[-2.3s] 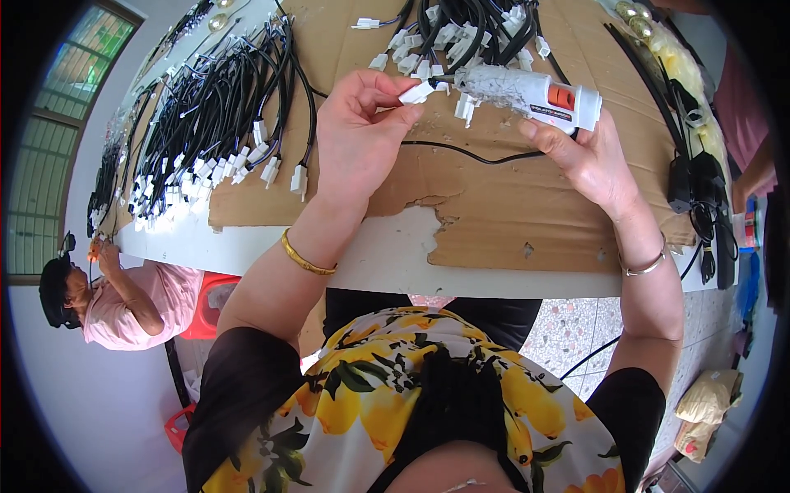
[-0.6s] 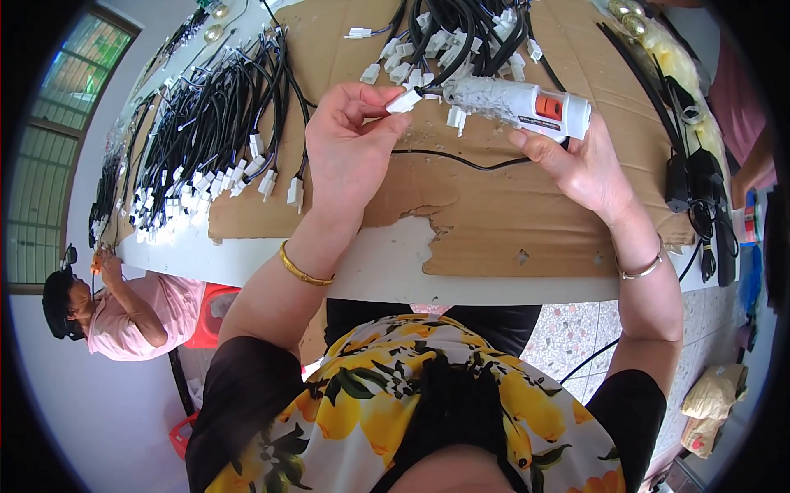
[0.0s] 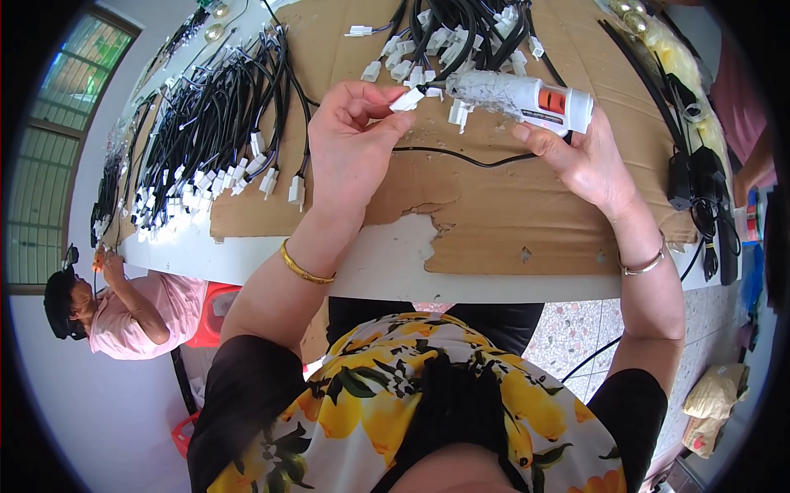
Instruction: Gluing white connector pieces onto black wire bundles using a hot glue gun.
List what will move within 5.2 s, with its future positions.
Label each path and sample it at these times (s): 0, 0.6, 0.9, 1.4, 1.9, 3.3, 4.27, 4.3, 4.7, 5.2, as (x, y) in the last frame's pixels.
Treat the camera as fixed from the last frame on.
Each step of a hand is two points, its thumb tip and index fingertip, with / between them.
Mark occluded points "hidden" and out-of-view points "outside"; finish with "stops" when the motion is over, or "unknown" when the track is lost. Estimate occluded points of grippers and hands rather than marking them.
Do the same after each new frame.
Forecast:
left hand: (406, 115)/(386, 99) (407, 115)/(389, 100) (409, 116)/(391, 101) (402, 108)/(388, 97) (398, 101)/(400, 95) (408, 109)/(414, 104) (407, 108)/(399, 93) (407, 108)/(399, 92) (408, 108)/(399, 91) (409, 107)/(407, 91)

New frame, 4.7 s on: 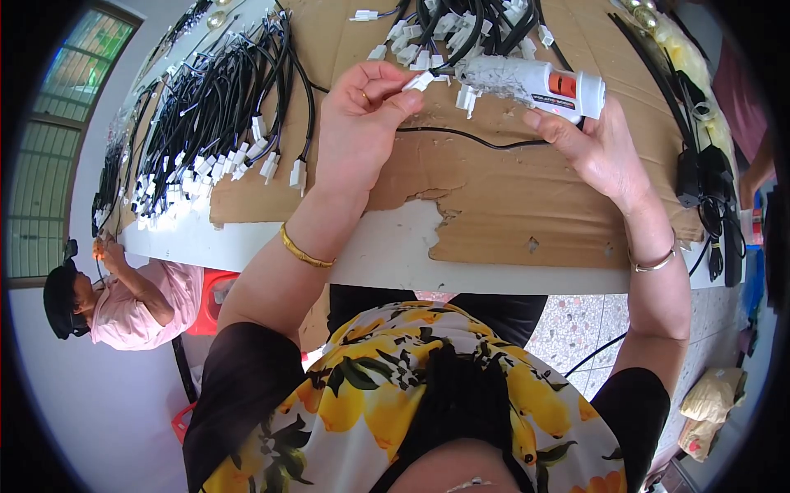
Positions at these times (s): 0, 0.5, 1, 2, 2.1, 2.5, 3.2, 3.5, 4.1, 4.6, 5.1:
black wire with white connector: (474, 35) (476, 34) (476, 33) (465, 23) (463, 22) (446, 21) (450, 22) (450, 21) (455, 19) stops
left hand: (414, 92)/(406, 74) (416, 91)/(414, 75) (418, 93)/(419, 76) (403, 82)/(417, 74) (404, 83)/(417, 75) (421, 94)/(418, 88) (424, 95)/(421, 81) (421, 94)/(424, 79) (417, 90)/(414, 76) (416, 91)/(417, 75) (420, 95)/(409, 73)

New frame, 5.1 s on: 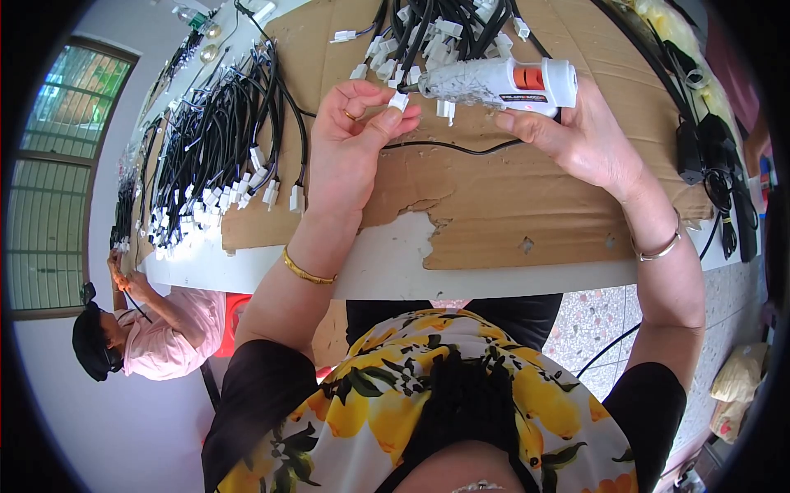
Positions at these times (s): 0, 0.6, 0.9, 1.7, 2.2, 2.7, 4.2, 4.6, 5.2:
white hot glue gun: (500, 81) (504, 81) (502, 82) (505, 77) (505, 76) (501, 75) (514, 74) (510, 80) (501, 82)
black wire with white connector: (421, 32) (417, 31) (423, 32) (418, 28) (416, 28) (413, 25) hidden hidden (266, 97)
left hand: (396, 111)/(382, 91) (393, 109)/(381, 91) (396, 110)/(380, 89) (387, 103)/(379, 87) (379, 101)/(382, 88) (373, 102)/(380, 90) unknown
right hand: (510, 124)/(505, 96) (512, 121)/(505, 92) (513, 125)/(505, 99) (516, 117)/(510, 91) (518, 118)/(511, 89) (512, 115)/(505, 89) (513, 108)/(516, 73) (510, 120)/(514, 86) (510, 119)/(509, 80)

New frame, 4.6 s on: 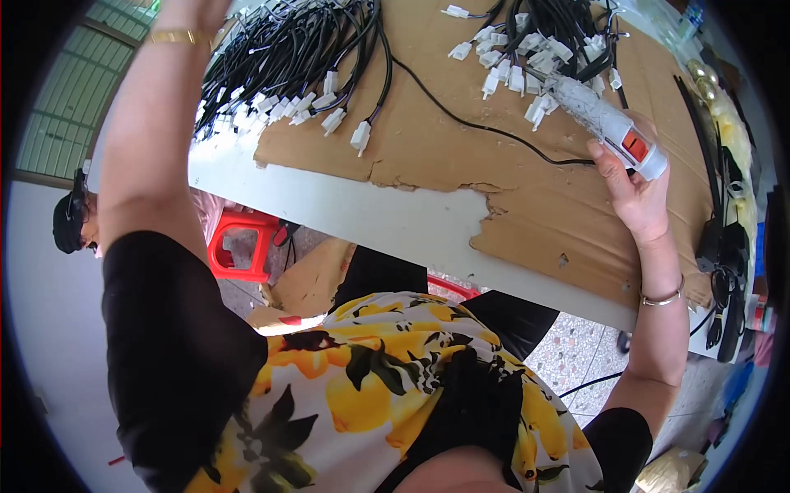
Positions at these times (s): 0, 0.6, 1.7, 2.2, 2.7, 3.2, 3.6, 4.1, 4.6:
white hot glue gun: (605, 121) (593, 119) (608, 110) (650, 94) (641, 94) (637, 106) (646, 120) (633, 112) (619, 106)
black wire with white connector: hidden (387, 28) (394, 61) (396, 62) (394, 61) (387, 49) (393, 52) (405, 53) (407, 57)
right hand: (592, 152)/(604, 127) (588, 152)/(600, 120) (592, 144)/(597, 119) (631, 110)/(622, 107) (628, 111)/(620, 106) (628, 129)/(619, 114) (634, 145)/(627, 133) (620, 135)/(616, 126) (612, 128)/(608, 113)

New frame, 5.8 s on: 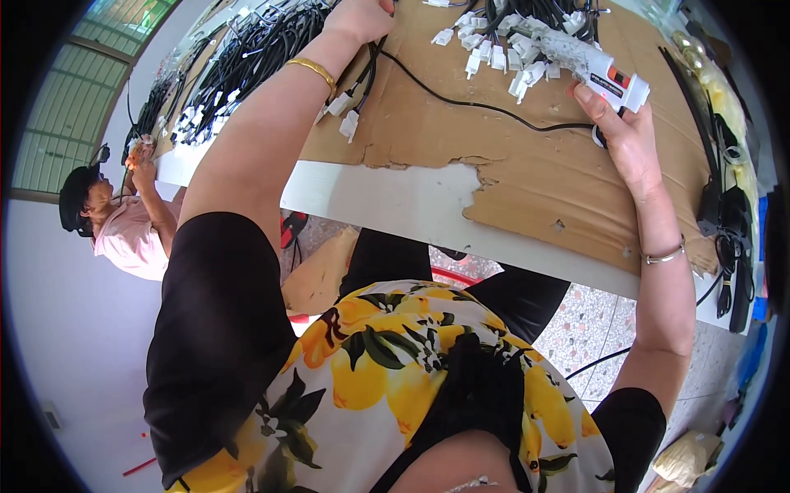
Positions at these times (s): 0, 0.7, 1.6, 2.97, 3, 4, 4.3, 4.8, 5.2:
white hot glue gun: (590, 67) (592, 62) (602, 61) (511, 27) (513, 30) (492, 19) (491, 17) (490, 14) (482, 10)
long black glue stick: hidden hidden hidden hidden hidden hidden (735, 167) hidden (681, 160)
left hand: (398, 8)/(385, 14) (386, 21)/(381, 18) (529, 81)/(540, 73) (540, 81)/(533, 39) (543, 81)/(535, 35) (536, 66)/(521, 20) (533, 63)/(520, 21) (530, 58)/(524, 33) (529, 61)/(521, 28)
right hand: (583, 91)/(578, 78) (587, 85)/(581, 75) (588, 85)/(586, 70) (513, 67)/(540, 10) (519, 73)/(547, 9) (724, 164)/(723, 168) (735, 161)/(733, 168) (708, 70)/(702, 67) (624, 106)/(610, 69)

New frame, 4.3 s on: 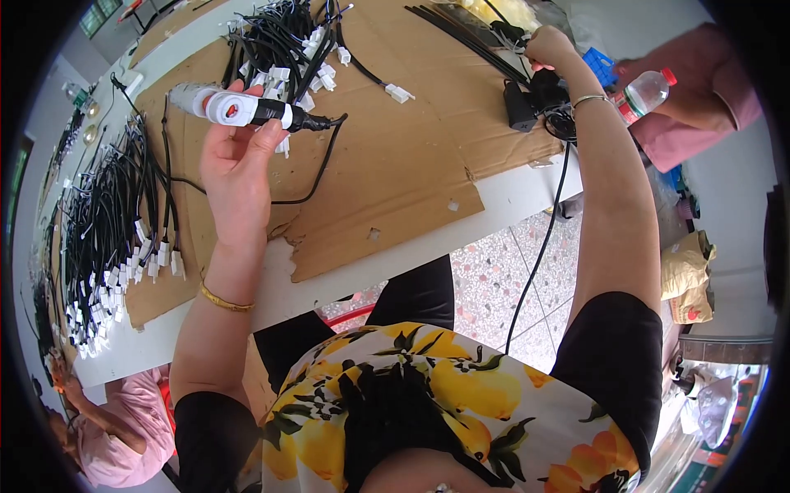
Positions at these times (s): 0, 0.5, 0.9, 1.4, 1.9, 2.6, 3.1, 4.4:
white hot glue gun: (222, 106) (221, 103) (216, 102) (217, 100) (227, 96) (212, 104) (224, 98) (240, 102)
long black glue stick: (533, 52) outside (402, 123) (401, 154) (426, 121) (409, 118) (403, 129) (402, 177)
left hand: (272, 122)/(249, 89) (267, 119)/(256, 97) (269, 121)/(254, 94) (272, 119)/(256, 102) (283, 119)/(260, 105) (268, 112)/(246, 103) (275, 111)/(253, 101) (269, 125)/(253, 108)
right hand: (531, 47)/(532, 54) outside/(425, 0) (321, 124)/(303, 97) (307, 135)/(290, 110) (323, 104)/(304, 88) (302, 218)/(285, 201) (357, 122)/(350, 108) (370, 162)/(369, 158)

